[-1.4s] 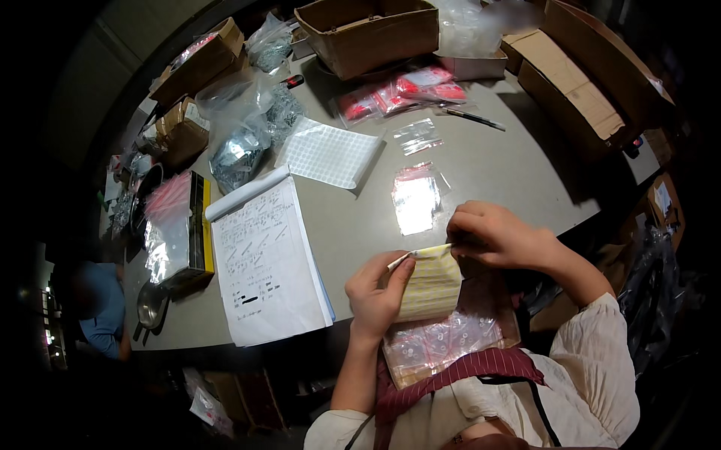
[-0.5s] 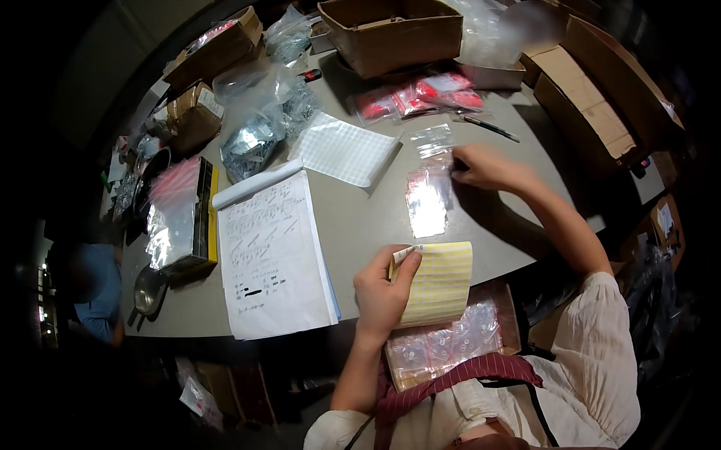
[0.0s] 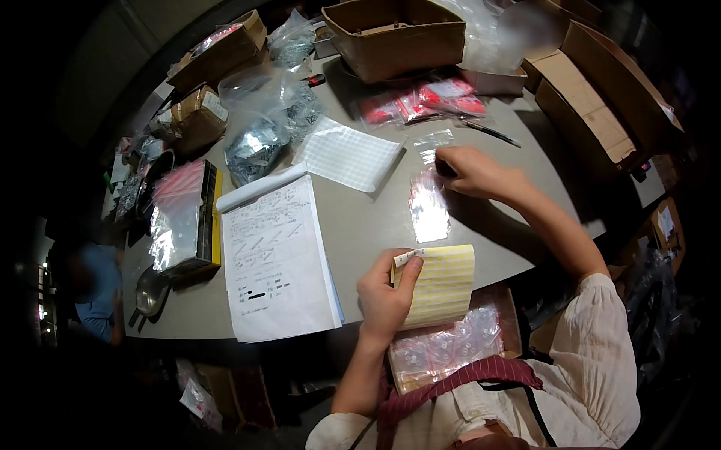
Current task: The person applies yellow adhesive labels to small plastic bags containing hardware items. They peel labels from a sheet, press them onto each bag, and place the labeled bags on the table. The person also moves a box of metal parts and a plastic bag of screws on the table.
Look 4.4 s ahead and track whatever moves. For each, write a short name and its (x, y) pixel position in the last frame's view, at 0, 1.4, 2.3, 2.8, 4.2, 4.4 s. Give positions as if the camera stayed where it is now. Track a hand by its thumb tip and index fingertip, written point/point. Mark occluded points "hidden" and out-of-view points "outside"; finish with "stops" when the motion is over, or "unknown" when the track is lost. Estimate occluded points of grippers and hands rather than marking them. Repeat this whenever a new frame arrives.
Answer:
yellow label sheet: (436, 286) (434, 297) (444, 290) (439, 283) (438, 295) (437, 301)
small clear zip bag: hidden (464, 187) (459, 169) (481, 182) hidden hidden
left hand: (416, 258)/(409, 253) (413, 259)/(416, 261) (414, 254)/(414, 264) (401, 253)/(407, 259) stops
right hand: (440, 179)/(445, 163) (448, 268)/(436, 253) (476, 179)/(477, 165) (486, 176)/(487, 145) (429, 259)/(422, 247) (434, 268)/(425, 261)

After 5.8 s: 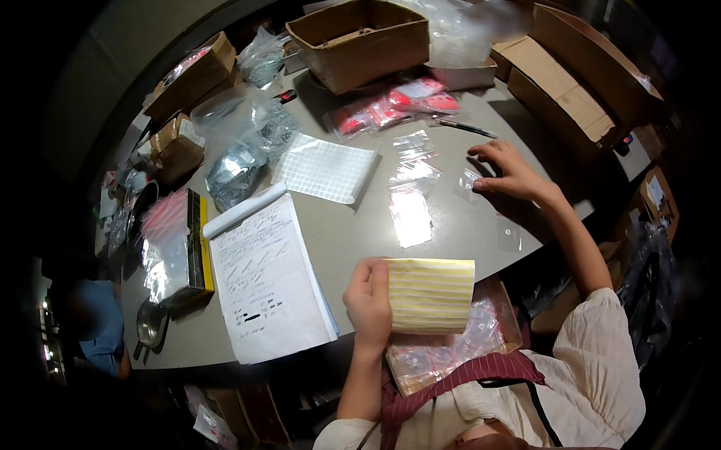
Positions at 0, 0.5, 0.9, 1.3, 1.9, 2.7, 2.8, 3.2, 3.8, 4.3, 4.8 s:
yellow label sheet: (429, 296) (414, 308) (427, 297) (429, 292) (429, 301) (426, 299) (423, 295) (430, 288) (431, 287) (429, 282) (432, 288)
small clear zip bag: hidden hidden hidden hidden hidden hidden hidden (423, 171) (428, 168) (478, 205) hidden
left hand: (380, 264)/(390, 267) (360, 269)/(373, 271) (388, 274)/(392, 264) (421, 275)/(403, 250) (408, 271)/(405, 267) (406, 266)/(398, 271) (404, 264)/(397, 270) (405, 263)/(397, 267) (403, 263)/(397, 253) (386, 269)/(390, 257) (391, 273)/(395, 265)
right hand: (477, 188)/(477, 159) (488, 274)/(475, 278) (431, 279)/(411, 261) (433, 282)/(418, 244) (436, 270)/(429, 258) (437, 272)/(425, 260) (435, 251)/(428, 235) (439, 173)/(446, 162) (430, 166)/(434, 150) (490, 211)/(473, 189) (475, 254)/(463, 240)

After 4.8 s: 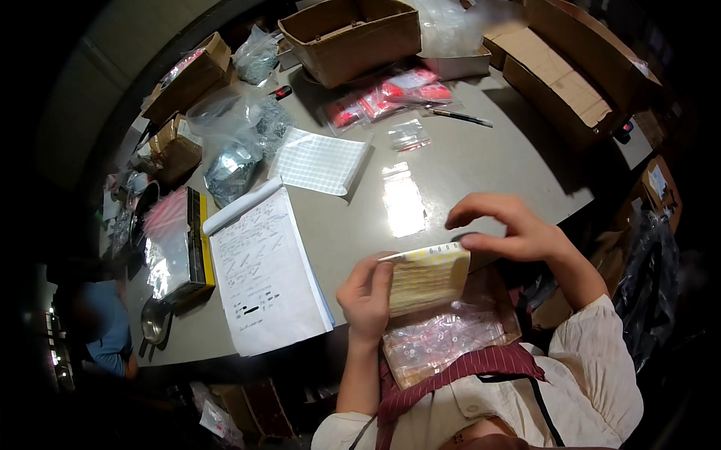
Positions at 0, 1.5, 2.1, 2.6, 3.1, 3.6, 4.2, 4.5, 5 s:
left hand: (384, 265)/(388, 257) (394, 256)/(391, 253) (393, 257)/(391, 252) (369, 266)/(370, 258) (385, 264)/(383, 256) (396, 258)/(393, 253) stops
right hand: (467, 243)/(456, 229) (432, 177)/(444, 163) (429, 179)/(432, 160) (481, 248)/(458, 232) (455, 252)/(445, 234) (453, 258)/(430, 246) (417, 170)/(421, 166) (413, 168)/(421, 158) (414, 185)/(419, 169)

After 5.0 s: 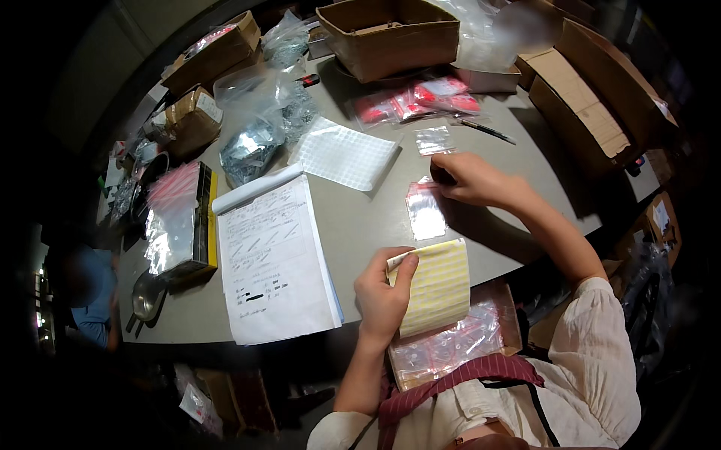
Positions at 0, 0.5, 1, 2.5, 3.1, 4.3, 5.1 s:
small clear zip bag: (437, 178) (485, 202) hidden hidden hidden hidden hidden
left hand: (413, 256)/(408, 250) (405, 260)/(401, 253) (399, 266)/(397, 260) (399, 260)/(398, 255) (410, 265)/(411, 259) (401, 252)/(404, 256) (408, 252)/(410, 259)
right hand: (436, 190)/(443, 176) (487, 206)/(479, 174) (496, 264)/(486, 252) (501, 240)/(491, 211) (466, 261)/(460, 250) (433, 273)/(419, 256) (471, 189)/(483, 175)

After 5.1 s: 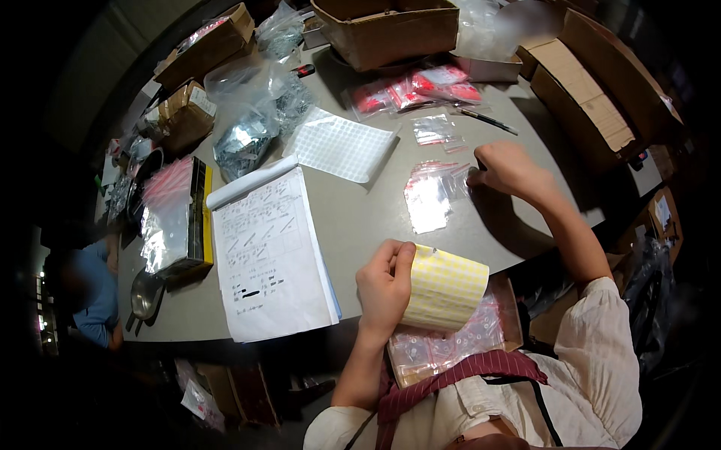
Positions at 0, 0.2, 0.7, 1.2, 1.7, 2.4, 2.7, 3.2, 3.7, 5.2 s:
yellow label sheet: (442, 288) (442, 287) (443, 287) (444, 296) (444, 288) (406, 296) (398, 312) (411, 297) (427, 296) (448, 282)
small stack of clear zip bags: (433, 129) (433, 129) (433, 129) (433, 129) (433, 129) (433, 129) (433, 129) (428, 126) (457, 188) (478, 192)
small clear zip bag: (460, 182) (453, 176) (524, 180) (524, 180) hidden hidden hidden hidden hidden hidden
small clear zip bag: hidden hidden hidden (474, 180) (456, 181) (477, 223) hidden hidden hidden hidden
left hand: (408, 245)/(409, 252) (408, 244)/(409, 250) (408, 245)/(408, 250) (408, 247)/(407, 252) (407, 248)/(408, 250) (343, 249)/(359, 256) (349, 247)/(364, 255) (353, 250)/(365, 256) (376, 247)/(385, 250) (441, 252)/(432, 252)
right hand: (473, 180)/(485, 165) (460, 181)/(461, 167) (462, 208)/(464, 191) (447, 253)/(443, 238) (462, 181)/(473, 168) (491, 272)/(468, 238) (496, 255)/(478, 237) (442, 137)/(437, 129) (471, 168)/(469, 164) (460, 250)/(459, 236)

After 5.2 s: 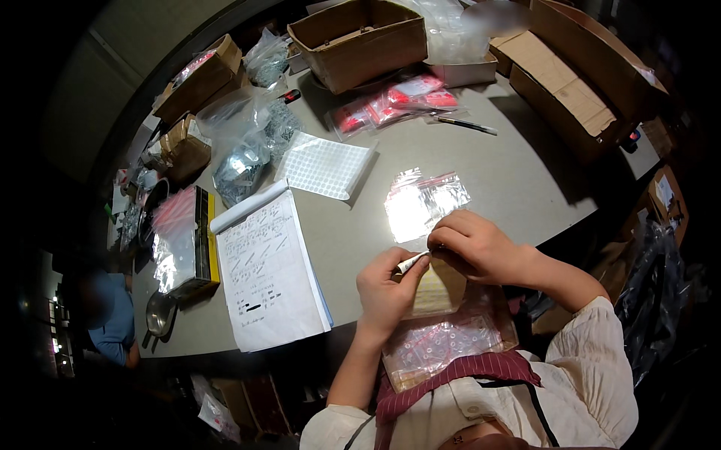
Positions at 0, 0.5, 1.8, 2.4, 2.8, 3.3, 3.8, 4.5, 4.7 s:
yellow label sheet: (431, 287) (429, 291) (422, 284) (386, 280) (433, 283) stops
small clear zip bag: hidden hidden (458, 227) (444, 287) hidden hidden hidden hidden hidden
left hand: (423, 259)/(414, 259) (413, 251)/(410, 255) (386, 274)/(389, 273) (339, 261)/(348, 259) (414, 263)/(410, 260) (406, 256)/(402, 256) (405, 256)/(401, 258) (402, 251)/(396, 261) (401, 250)/(397, 258)
right hand: (441, 255)/(437, 242) (443, 262)/(433, 249) (459, 211)/(467, 191) (485, 301)/(468, 282) (457, 260)/(454, 243) (453, 266)/(443, 252) (457, 256)/(442, 238) (449, 265)/(431, 248) (460, 243)/(448, 225)

